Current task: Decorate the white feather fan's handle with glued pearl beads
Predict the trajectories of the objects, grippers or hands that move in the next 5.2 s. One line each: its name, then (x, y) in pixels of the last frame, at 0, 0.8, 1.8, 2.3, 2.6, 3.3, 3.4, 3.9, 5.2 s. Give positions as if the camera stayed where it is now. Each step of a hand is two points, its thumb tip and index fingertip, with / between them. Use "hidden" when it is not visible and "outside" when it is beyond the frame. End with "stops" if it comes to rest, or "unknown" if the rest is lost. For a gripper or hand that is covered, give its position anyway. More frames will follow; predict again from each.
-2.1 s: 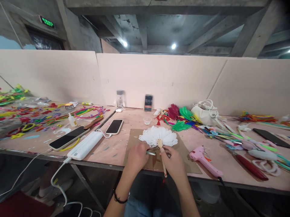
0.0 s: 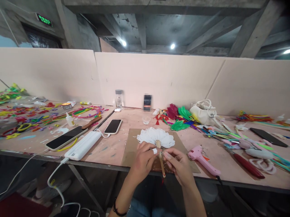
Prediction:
pink hot glue gun: (201, 159) (201, 157) (186, 163) (182, 164) (182, 164) (181, 163) (181, 163) (180, 163) (199, 156)
left hand: (157, 153)/(164, 152) (154, 150)/(157, 155) (155, 151)/(156, 159) (157, 152)/(157, 161) (157, 152)/(159, 161) (158, 152)/(160, 162) (158, 152)/(159, 161) (157, 152)/(159, 161) (153, 150)/(155, 153)
right hand: (164, 151)/(164, 157) (200, 161)/(203, 156) (187, 170)/(175, 171) (184, 170)/(174, 174) (184, 170)/(174, 175) (184, 170)/(174, 179) (184, 171)/(174, 179) (184, 170)/(174, 180) (198, 162)/(200, 162)

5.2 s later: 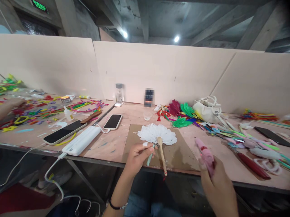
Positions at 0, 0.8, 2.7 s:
pink hot glue gun: (206, 156) (211, 164) (211, 164)
mint green tweezers: (151, 155) (149, 149) hidden
left hand: (155, 148)/(156, 151) (152, 146)/(154, 147) (148, 167)/(158, 160)
right hand: (201, 161)/(202, 160) (161, 154)/(163, 158) unknown

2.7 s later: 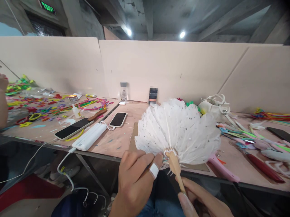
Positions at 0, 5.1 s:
left hand: (154, 163)/(164, 157) (149, 158)/(156, 154)

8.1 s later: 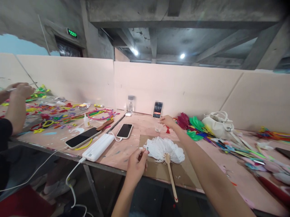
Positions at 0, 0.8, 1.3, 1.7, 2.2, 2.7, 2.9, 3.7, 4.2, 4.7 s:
mint green tweezers: hidden (165, 159) (166, 160) (166, 160) (167, 160) (163, 156) (163, 156) (168, 160) (173, 166) hidden
left hand: (149, 150)/(149, 155) (178, 157)/(180, 159) (177, 159)/(179, 165) (175, 158)/(177, 164) (173, 157)/(173, 163) (171, 154)/(170, 158) (174, 155)/(172, 160) (178, 160)/(178, 161) (173, 167)/(180, 167) (171, 170)/(183, 166)
right hand: (157, 120)/(159, 122) (182, 153)/(179, 155) (178, 158)/(176, 160) (179, 157)/(175, 160) (179, 157)/(175, 160) (186, 163)/(184, 168) (189, 158)/(184, 156) (179, 163)/(176, 163) (182, 167)/(178, 168) (181, 170)/(179, 173)

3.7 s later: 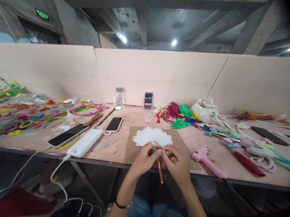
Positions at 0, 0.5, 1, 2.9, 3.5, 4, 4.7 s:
pink hot glue gun: (206, 160) (206, 160) (206, 160) (206, 154) (181, 160) (177, 161) (177, 162)
mint green tweezers: (153, 149) (158, 154) hidden (147, 157) (150, 159) stops
left hand: (162, 148)/(163, 149) (158, 155)/(164, 154) (157, 157)/(167, 153) (149, 150)/(151, 149) (155, 152)/(155, 153) stops
right hand: (164, 150)/(161, 151) (166, 153)/(163, 155) (164, 156)/(164, 159) (204, 159)/(204, 160) (181, 166)/(171, 170) (180, 166)/(171, 173) (180, 167)/(176, 177)

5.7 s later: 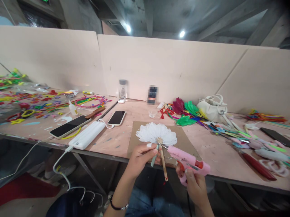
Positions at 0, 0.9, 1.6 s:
pink hot glue gun: (188, 162) (190, 164) (209, 151)
mint green tweezers: (155, 157) (153, 156) (150, 151)
left hand: (160, 150)/(161, 151) (159, 149)/(161, 152) (156, 146)/(156, 147)
right hand: (186, 166)/(177, 172) (187, 169)/(179, 174) (208, 156)/(211, 151)

